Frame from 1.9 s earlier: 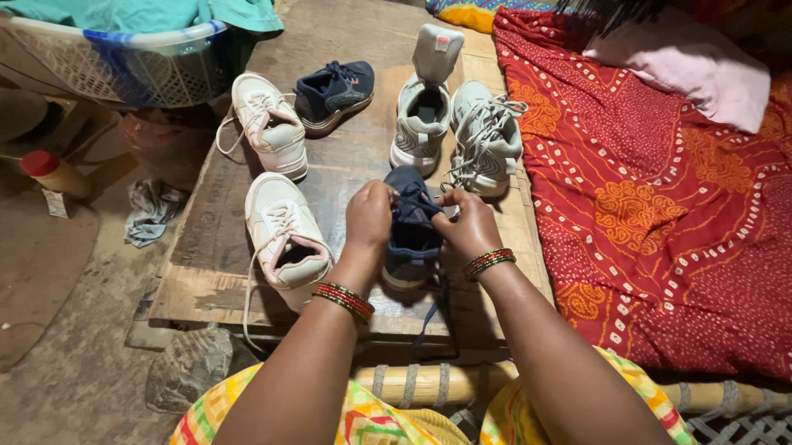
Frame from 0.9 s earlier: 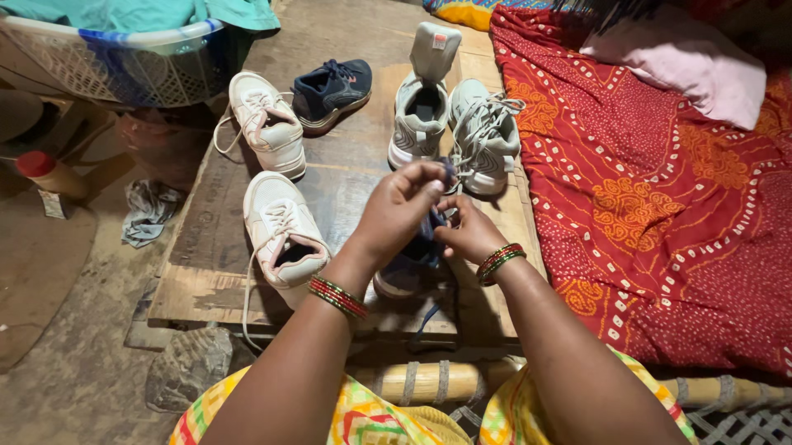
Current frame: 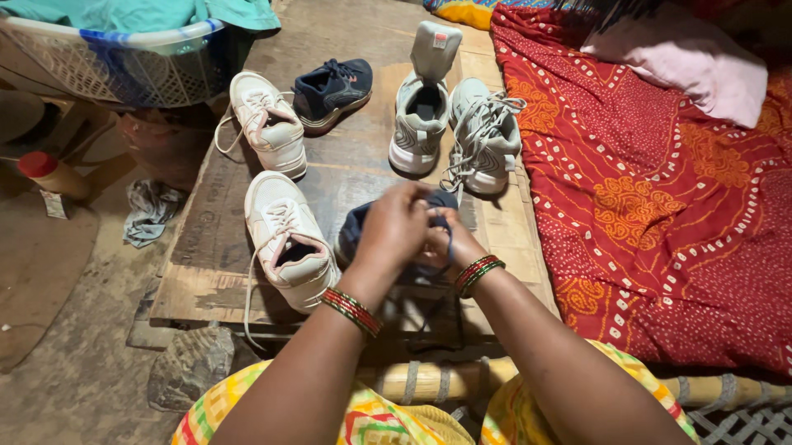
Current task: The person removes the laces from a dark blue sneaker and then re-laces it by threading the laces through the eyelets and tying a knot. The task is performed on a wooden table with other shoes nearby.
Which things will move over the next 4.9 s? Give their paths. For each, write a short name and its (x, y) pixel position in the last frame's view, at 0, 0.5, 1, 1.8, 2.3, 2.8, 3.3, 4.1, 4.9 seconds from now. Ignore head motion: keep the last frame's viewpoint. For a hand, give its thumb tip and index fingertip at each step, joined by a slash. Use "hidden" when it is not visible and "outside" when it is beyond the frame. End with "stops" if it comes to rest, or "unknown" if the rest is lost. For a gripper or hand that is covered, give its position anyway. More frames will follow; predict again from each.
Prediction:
dark blue sneaker: (390, 229) (403, 232) (392, 234) (405, 245) stops
dark blue shoelace: (448, 241) (433, 262) (415, 277) (452, 195) (461, 205) (432, 209) (478, 193) (491, 214) (477, 217)
left hand: (421, 201)/(426, 192) (375, 207)/(373, 210) (400, 201)/(402, 204) (400, 214)/(412, 217) (401, 213)/(412, 215) (403, 214)/(412, 216) (403, 213)/(412, 215) (394, 235)/(393, 196) (395, 231)/(394, 195)
right hand: (419, 233)/(430, 216) (446, 204)/(442, 203) (418, 218)/(422, 203) (482, 177)/(480, 177) (468, 193)/(475, 175) (439, 209)/(442, 206) (503, 175)/(506, 174) (426, 217)/(431, 213) (470, 190)/(468, 190)

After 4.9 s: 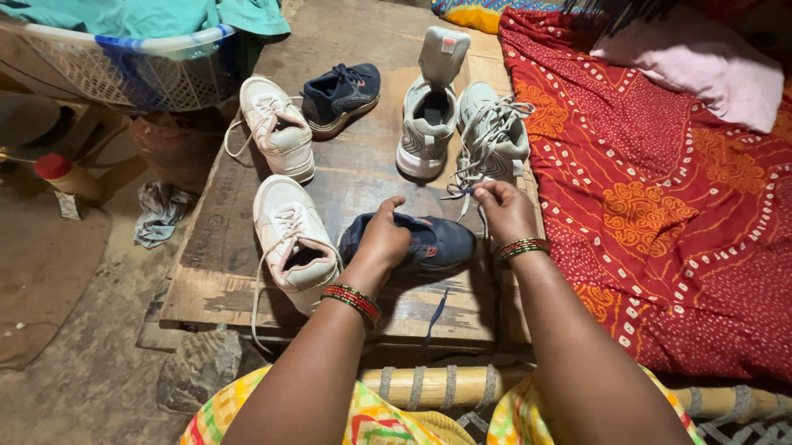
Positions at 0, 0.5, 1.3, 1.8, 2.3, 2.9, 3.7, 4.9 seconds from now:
dark blue sneaker: (411, 244) (429, 206) (400, 181) (381, 180) (379, 164) (383, 161) (385, 172) (385, 172)
dark blue sneaker: (340, 98) (340, 98) (340, 98) (340, 98) (340, 98) (340, 98) (347, 97) (425, 183)
dark blue shoelace: (484, 220) (485, 227) (459, 223) stops
left hand: (401, 233)/(400, 197) (409, 206)/(397, 183) (365, 181)/(380, 173) (368, 174)/(376, 165) (373, 174)/(384, 166) (379, 177)/(390, 174) (374, 177)/(391, 162) (388, 166)/(417, 166)
right hand: (477, 192)/(475, 192) (495, 197)/(497, 192) (413, 229)/(423, 187) (409, 208)/(417, 190) (412, 176)/(418, 160) (382, 129)/(387, 115) (332, 132)/(341, 100) (457, 213)/(457, 195)

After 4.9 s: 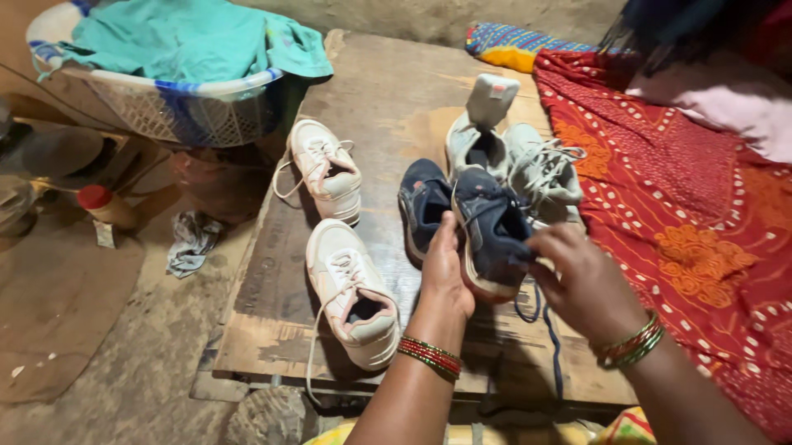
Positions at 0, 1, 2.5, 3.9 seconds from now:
dark blue sneaker: (491, 232) (510, 284) (513, 281) (519, 283)
left hand: (447, 210)/(472, 208) (504, 272)/(492, 253) (504, 263)/(496, 265) (513, 268)/(503, 263)
right hand: (528, 268)/(528, 248) (526, 253)/(518, 246) (529, 243)/(539, 233) (518, 274)/(522, 264)

